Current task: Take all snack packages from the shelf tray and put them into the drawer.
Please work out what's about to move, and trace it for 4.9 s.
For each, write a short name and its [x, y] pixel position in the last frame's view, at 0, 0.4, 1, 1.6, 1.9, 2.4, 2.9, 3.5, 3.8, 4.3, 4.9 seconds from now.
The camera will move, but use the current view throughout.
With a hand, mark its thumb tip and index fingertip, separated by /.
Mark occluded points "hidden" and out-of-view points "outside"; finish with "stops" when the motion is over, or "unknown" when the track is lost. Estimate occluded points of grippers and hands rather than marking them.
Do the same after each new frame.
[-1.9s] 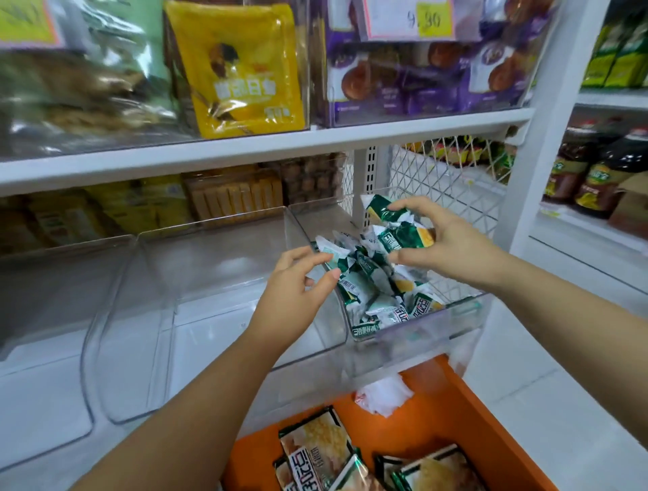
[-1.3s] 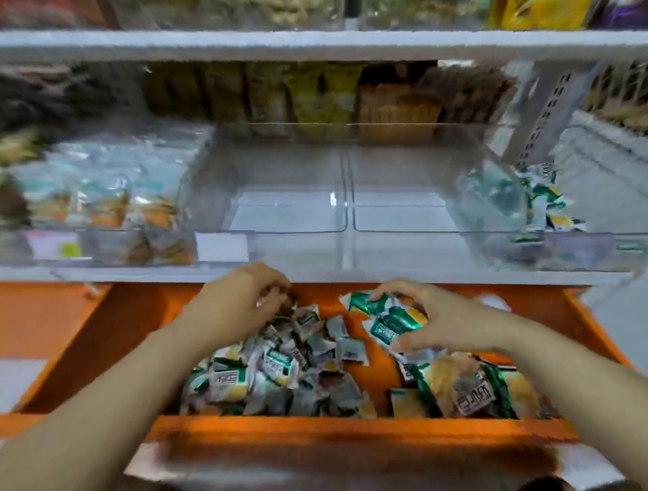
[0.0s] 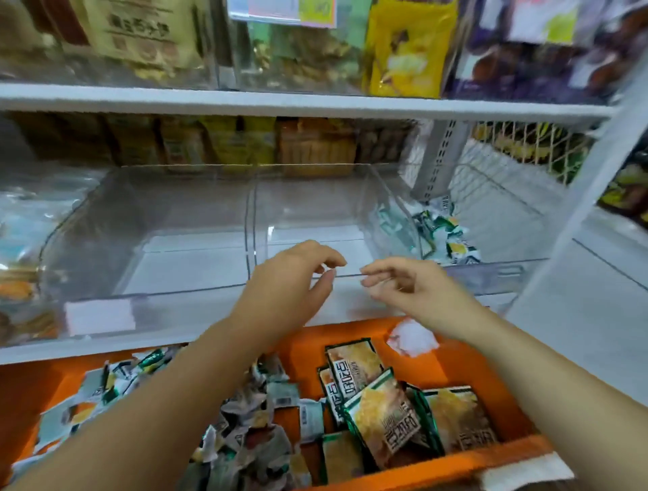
bunch of green and white snack packets: hidden hidden hidden [416, 243] [415, 240] [444, 217] [328, 334] [276, 394] [302, 421] [302, 421] hidden
left hand: [332, 269]/[346, 261] [412, 233]/[421, 215] [418, 231]/[433, 222] [411, 236]/[430, 222] [410, 237]/[430, 223] [405, 239]/[425, 224] [231, 330]/[248, 325] [143, 352]/[156, 317] [181, 346]/[196, 326] [363, 257]/[376, 234] [407, 209]/[419, 208]
right hand: [368, 291]/[358, 274] [454, 240]/[451, 221] [405, 245]/[402, 233] [406, 246]/[422, 211] [411, 245]/[417, 226] [445, 220]/[459, 209] [315, 359]/[323, 318] [241, 403]/[257, 383] [262, 379]/[261, 361] [444, 237]/[444, 222] [398, 233]/[388, 191]

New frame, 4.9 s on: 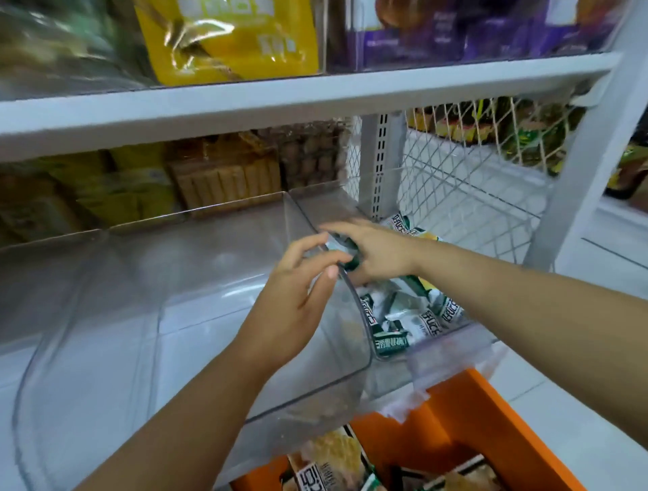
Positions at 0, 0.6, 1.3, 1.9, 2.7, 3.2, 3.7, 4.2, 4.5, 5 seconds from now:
bunch of green and white snack packets: [347, 253] [352, 260] [360, 267] [360, 267] [367, 274] [420, 243] outside outside outside hidden
left hand: [337, 264]/[356, 256] [336, 265]/[359, 257] [337, 268]/[363, 258] [336, 267]/[362, 257] [337, 268]/[363, 258] [350, 254]/[363, 225] outside/[308, 353] outside outside outside
right hand: [341, 284]/[317, 225] [349, 285]/[323, 244] [352, 301]/[330, 261] [352, 301]/[342, 227] [361, 300]/[349, 283] [433, 253]/[424, 235] outside outside outside outside

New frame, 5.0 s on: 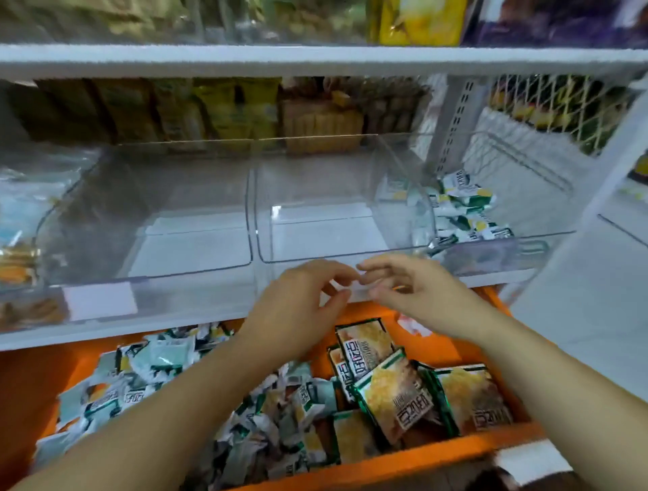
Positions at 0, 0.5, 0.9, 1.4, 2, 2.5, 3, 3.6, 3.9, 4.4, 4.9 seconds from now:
bunch of green and white snack packets: hidden [446, 239] [446, 239] [451, 238] [450, 239] [463, 231] [485, 172] [240, 363] [243, 359] hidden hidden
left hand: [348, 289]/[362, 275] [501, 220]/[510, 203] [456, 244]/[484, 236] [444, 257]/[477, 242] [447, 260]/[470, 248] [457, 245]/[484, 227] [476, 200]/[499, 136] [236, 389]/[249, 341] [240, 369]/[237, 330] [419, 284]/[427, 265] [516, 221]/[517, 213]
right hand: [367, 290]/[355, 267] [546, 231]/[542, 204] [535, 245]/[528, 217] [527, 243]/[522, 219] [524, 240]/[519, 221] [524, 240]/[519, 219] [472, 243]/[462, 221] [399, 286]/[408, 245] [397, 284]/[408, 247] [447, 265]/[440, 234] [562, 247]/[561, 223]

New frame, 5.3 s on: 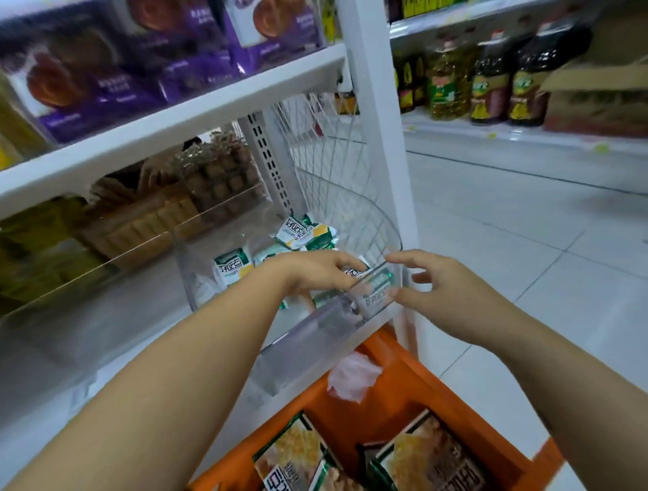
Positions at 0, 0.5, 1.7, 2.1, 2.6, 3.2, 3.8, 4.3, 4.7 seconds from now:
bunch of green and white snack packets: [356, 281] [353, 280] [265, 233] outside outside hidden hidden hidden hidden
bunch of green and white snack packets: hidden hidden hidden [322, 264] [322, 264] [322, 264] [322, 264] [313, 261] [298, 275]
left hand: [374, 289]/[371, 269] [372, 295]/[367, 265] [255, 267]/[250, 228] outside outside outside [205, 289]/[211, 269] [193, 296]/[206, 286] [194, 294]/[210, 289]
right hand: [386, 285]/[378, 248] [376, 291]/[367, 252] [316, 287]/[303, 277] outside outside outside [297, 293]/[284, 271] [310, 285]/[291, 237] [306, 277]/[283, 247]

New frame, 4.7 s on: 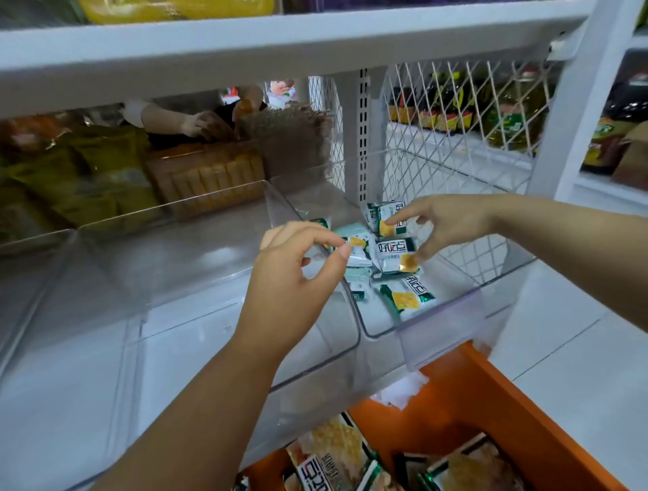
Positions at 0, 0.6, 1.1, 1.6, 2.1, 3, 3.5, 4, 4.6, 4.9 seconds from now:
bunch of green and white snack packets: [398, 258] [395, 269] [407, 296] [395, 302] [450, 236] outside hidden hidden hidden hidden
bunch of green and white snack packets: [356, 261] [356, 261] [356, 261] [356, 261] [356, 261] [356, 261] [354, 265] [351, 270] [376, 233] [358, 351]
left hand: [344, 244]/[349, 244] [343, 242]/[349, 246] [349, 242]/[352, 249] [348, 246]/[349, 249] [309, 311]/[323, 296] outside [231, 350]/[261, 298] [302, 274]/[339, 254] [338, 242]/[358, 198] [356, 393]/[352, 307]
right hand: [412, 262]/[384, 226] [388, 271]/[390, 249] [407, 301]/[411, 283] [393, 312]/[372, 279] [429, 296]/[431, 206] outside [350, 313]/[330, 305] [340, 295]/[320, 241] [383, 248]/[374, 213] [356, 450]/[352, 318]

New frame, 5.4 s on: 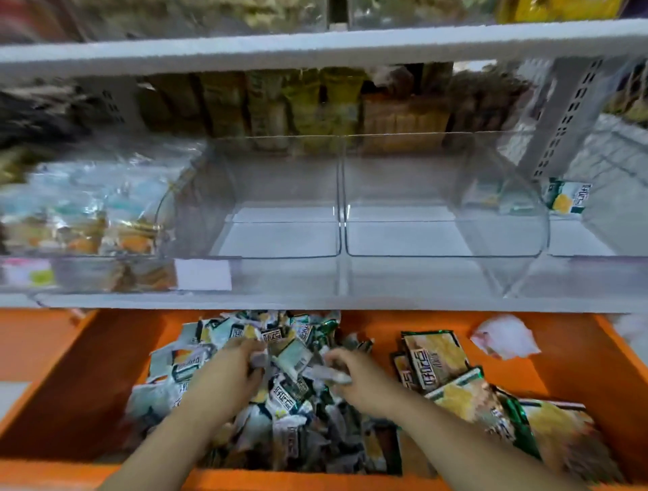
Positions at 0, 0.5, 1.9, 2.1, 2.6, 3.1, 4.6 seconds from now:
green and white snack packet: [484, 194] hidden [486, 200] [492, 196] [519, 230] [520, 228] [269, 338]
green and white snack packet: [568, 197] [568, 197] [566, 202] [579, 204] [575, 216] [558, 206] hidden
green and white snack packet: [518, 201] [518, 201] [518, 201] [518, 201] [525, 215] [515, 203] hidden
left hand: [258, 364]/[266, 348] [436, 278]/[452, 269] [494, 195]/[502, 185] [497, 193]/[500, 187] [531, 216]/[531, 219] [527, 219]/[524, 221] [244, 342]/[244, 319]
right hand: [329, 383]/[319, 354] [491, 279]/[480, 263] [561, 206]/[566, 197] [567, 216]/[587, 203] [570, 224]/[561, 205] [552, 217]/[545, 198] [292, 371]/[303, 336]

